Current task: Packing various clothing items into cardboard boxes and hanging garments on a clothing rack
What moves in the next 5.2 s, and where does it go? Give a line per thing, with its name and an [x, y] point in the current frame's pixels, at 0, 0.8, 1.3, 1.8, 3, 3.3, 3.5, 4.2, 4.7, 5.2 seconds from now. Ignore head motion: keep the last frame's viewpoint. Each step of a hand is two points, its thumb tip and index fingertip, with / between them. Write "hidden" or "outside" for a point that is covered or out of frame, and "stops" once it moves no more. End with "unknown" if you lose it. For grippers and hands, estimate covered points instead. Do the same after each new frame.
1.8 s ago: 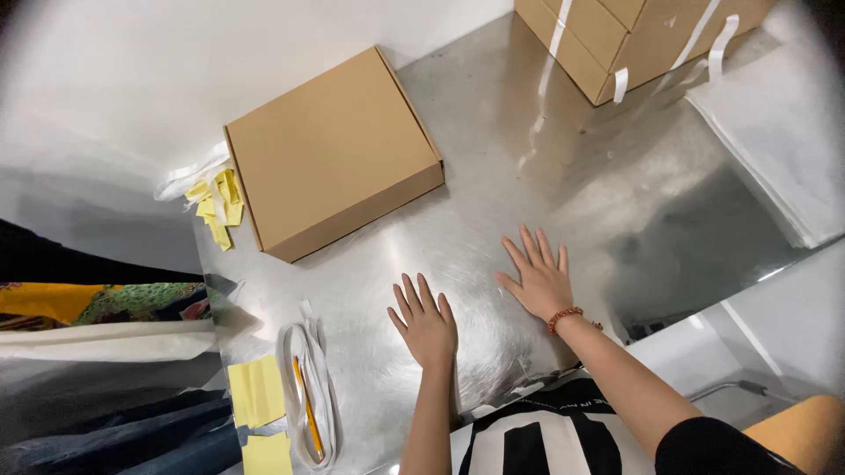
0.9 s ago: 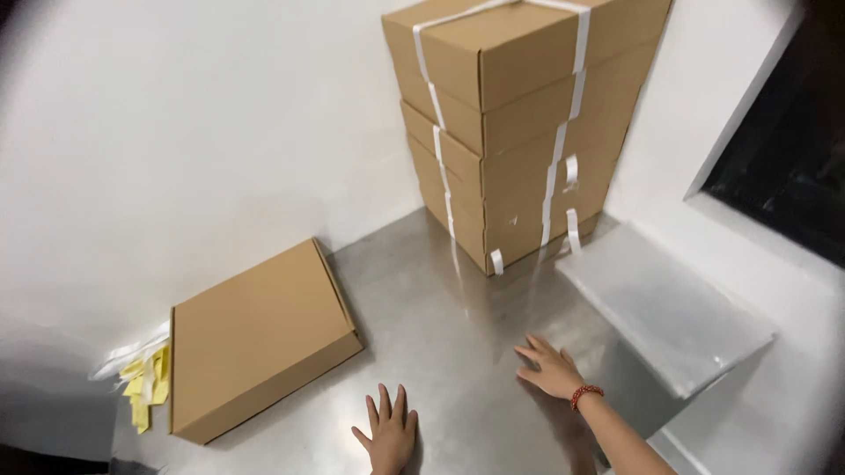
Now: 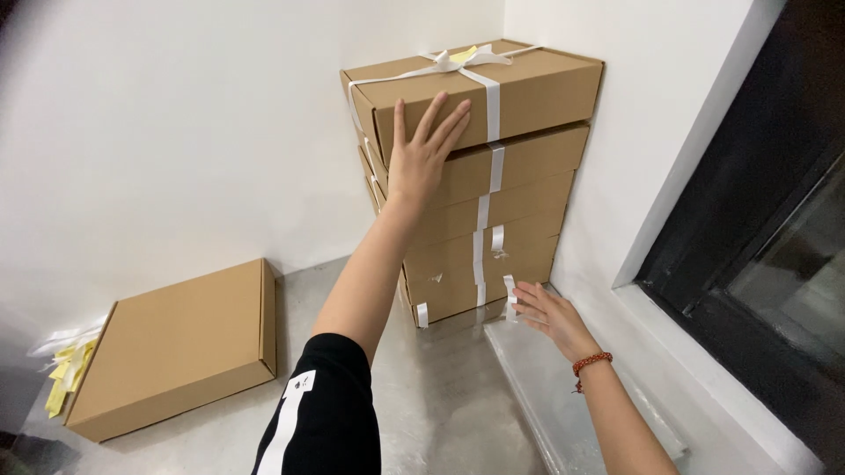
brown cardboard mailer box: [473, 92] [395, 143] [230, 312] [298, 453] [331, 440] stops
yellow sticky note: [463, 54] [403, 96] [213, 262] [284, 402] [323, 391] [276, 394] [167, 454] outside outside outside
white ribbon: [465, 63] [358, 118] [153, 320] [254, 468] [265, 468] stops
left hand: [430, 157]/[468, 115] [284, 197]/[302, 167] [104, 454]/[111, 426] outside outside outside/[232, 474] [194, 472]/[201, 452] outside outside outside
right hand: [537, 280]/[520, 283] [515, 255]/[480, 254] [342, 269]/[335, 269] [392, 413]/[382, 380] [330, 362]/[336, 357] [298, 370]/[302, 367] [201, 462]/[195, 461] outside outside outside

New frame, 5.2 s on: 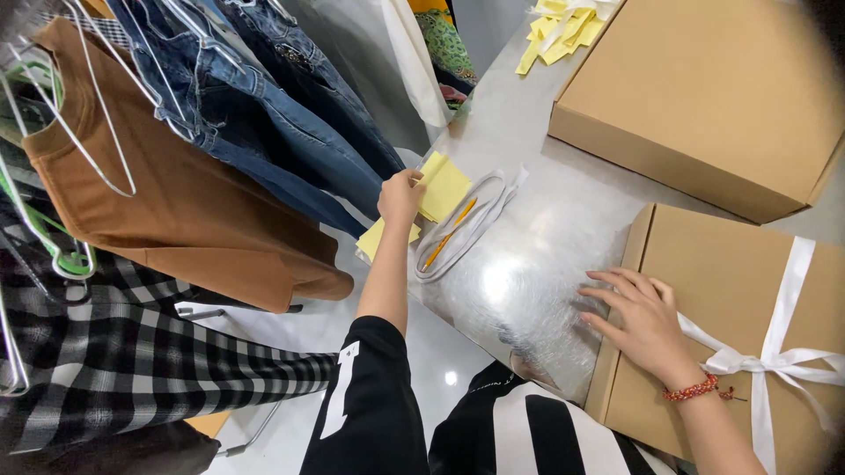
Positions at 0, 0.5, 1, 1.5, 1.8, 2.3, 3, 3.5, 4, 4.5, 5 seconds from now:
white ribbon: [762, 363] [762, 363] [762, 363] [778, 374] [761, 365] [767, 409] outside outside [777, 453] outside outside
left hand: [422, 188]/[421, 178] [424, 192]/[422, 183] [400, 172]/[401, 173] [746, 373]/[705, 350] [704, 358]/[701, 350] [714, 425]/[696, 413] outside outside outside outside outside
right hand: [582, 316]/[580, 296] [584, 315]/[583, 297] [636, 296]/[627, 283] [835, 410]/outside [776, 396]/[779, 395] [805, 435]/[811, 439] outside outside [738, 464]/[765, 440] outside outside

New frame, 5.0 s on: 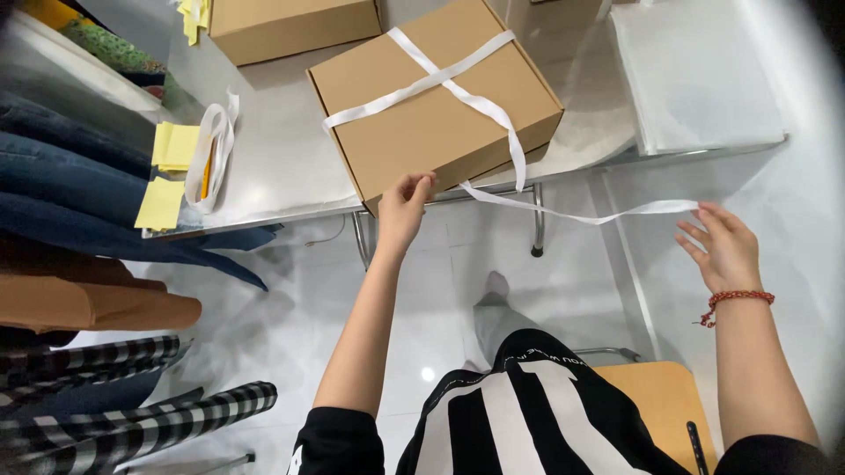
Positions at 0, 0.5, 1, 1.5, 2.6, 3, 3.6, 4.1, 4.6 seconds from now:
brown cardboard mailer box: [436, 103] [436, 103] [439, 119] [448, 123] [419, 89] [433, 107] [499, 181] [543, 113] [489, 55]
white ribbon: [442, 79] [442, 77] [452, 97] [416, 70] [414, 65] [441, 77] [391, 91] [350, 124] [318, 144]
left hand: [425, 182]/[436, 180] [384, 100]/[390, 100] [422, 69]/[435, 80] [312, 4]/[325, 4] [363, 127]/[320, 83] [425, 97]/[420, 72] [398, 32]/[403, 39] [303, 27]/[313, 34] [298, 74]/[308, 78]
right hand: [701, 210]/[700, 209] [533, 76]/[544, 49] [506, 84]/[510, 64] [523, 65]/[519, 63] [451, 130]/[470, 159] [479, 131]/[495, 160] [588, 224]/[573, 225] [610, 164]/[601, 163] [491, 119]/[501, 150]

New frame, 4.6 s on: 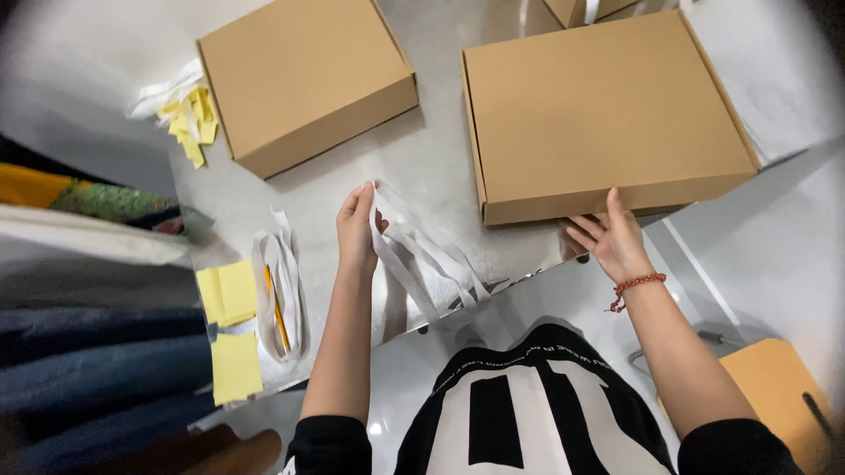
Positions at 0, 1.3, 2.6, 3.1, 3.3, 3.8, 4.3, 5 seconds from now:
brown cardboard mailer box: [601, 119] [617, 203] stops
white ribbon: [416, 257] outside outside outside outside outside outside outside
left hand: [371, 185]/[378, 185] outside outside outside outside outside outside outside
right hand: [610, 183]/[604, 203] outside outside outside outside outside outside outside

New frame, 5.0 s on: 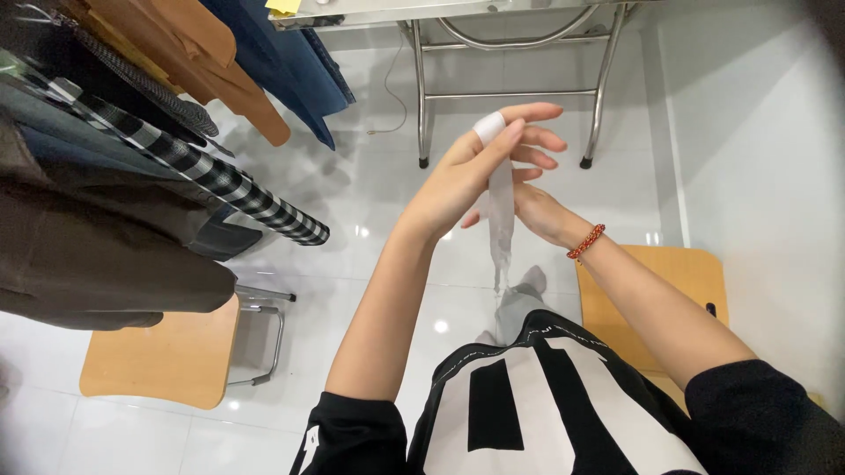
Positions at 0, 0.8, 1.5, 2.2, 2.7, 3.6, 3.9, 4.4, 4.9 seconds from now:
white ribbon: [500, 185] [527, 166] [516, 186] [492, 181] [464, 47] outside outside outside outside
left hand: [517, 123]/[553, 110] [440, 142]/[507, 154] [519, 139]/[555, 128] [423, 157]/[476, 153] [463, 104]/[486, 109] [381, 31]/[380, 27] outside outside outside
right hand: [499, 167]/[466, 200] [536, 176]/[504, 164] [524, 175]/[491, 204] [492, 168]/[465, 165] outside/[456, 6] outside outside outside outside

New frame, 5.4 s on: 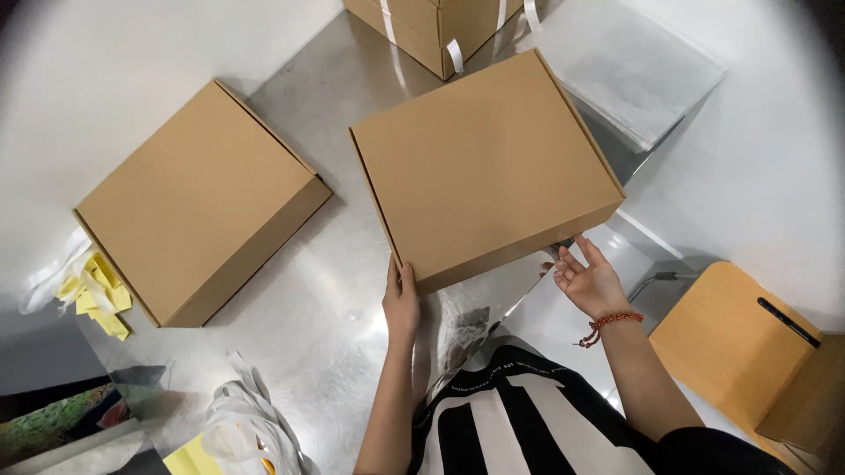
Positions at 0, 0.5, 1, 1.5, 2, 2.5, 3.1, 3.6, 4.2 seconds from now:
brown cardboard mailer box: [486, 169] [495, 193] [520, 190] [507, 186] [505, 194] stops
clear plastic bag: hidden hidden [497, 198] [497, 198] [499, 197] [514, 214] [552, 228] [598, 320] [624, 378]
rolled dark green garment: hidden hidden [486, 183] [486, 183] [485, 184] [501, 209] [537, 195] [526, 217] [526, 217]
left hand: [404, 262]/[392, 257] [395, 256]/[393, 247] [402, 266]/[386, 241] [413, 263]/[390, 245] [446, 232]/[402, 214] [451, 250]/[423, 232] [449, 263]/[422, 242] [490, 396]/[449, 355] outside
right hand: [586, 239]/[574, 238] [601, 244]/[592, 255] [694, 116]/[672, 72] [517, 99]/[510, 70] [555, 200]/[558, 159] [586, 202]/[566, 154] [633, 180]/[614, 135] [714, 271]/[717, 215] [778, 405]/[771, 410]

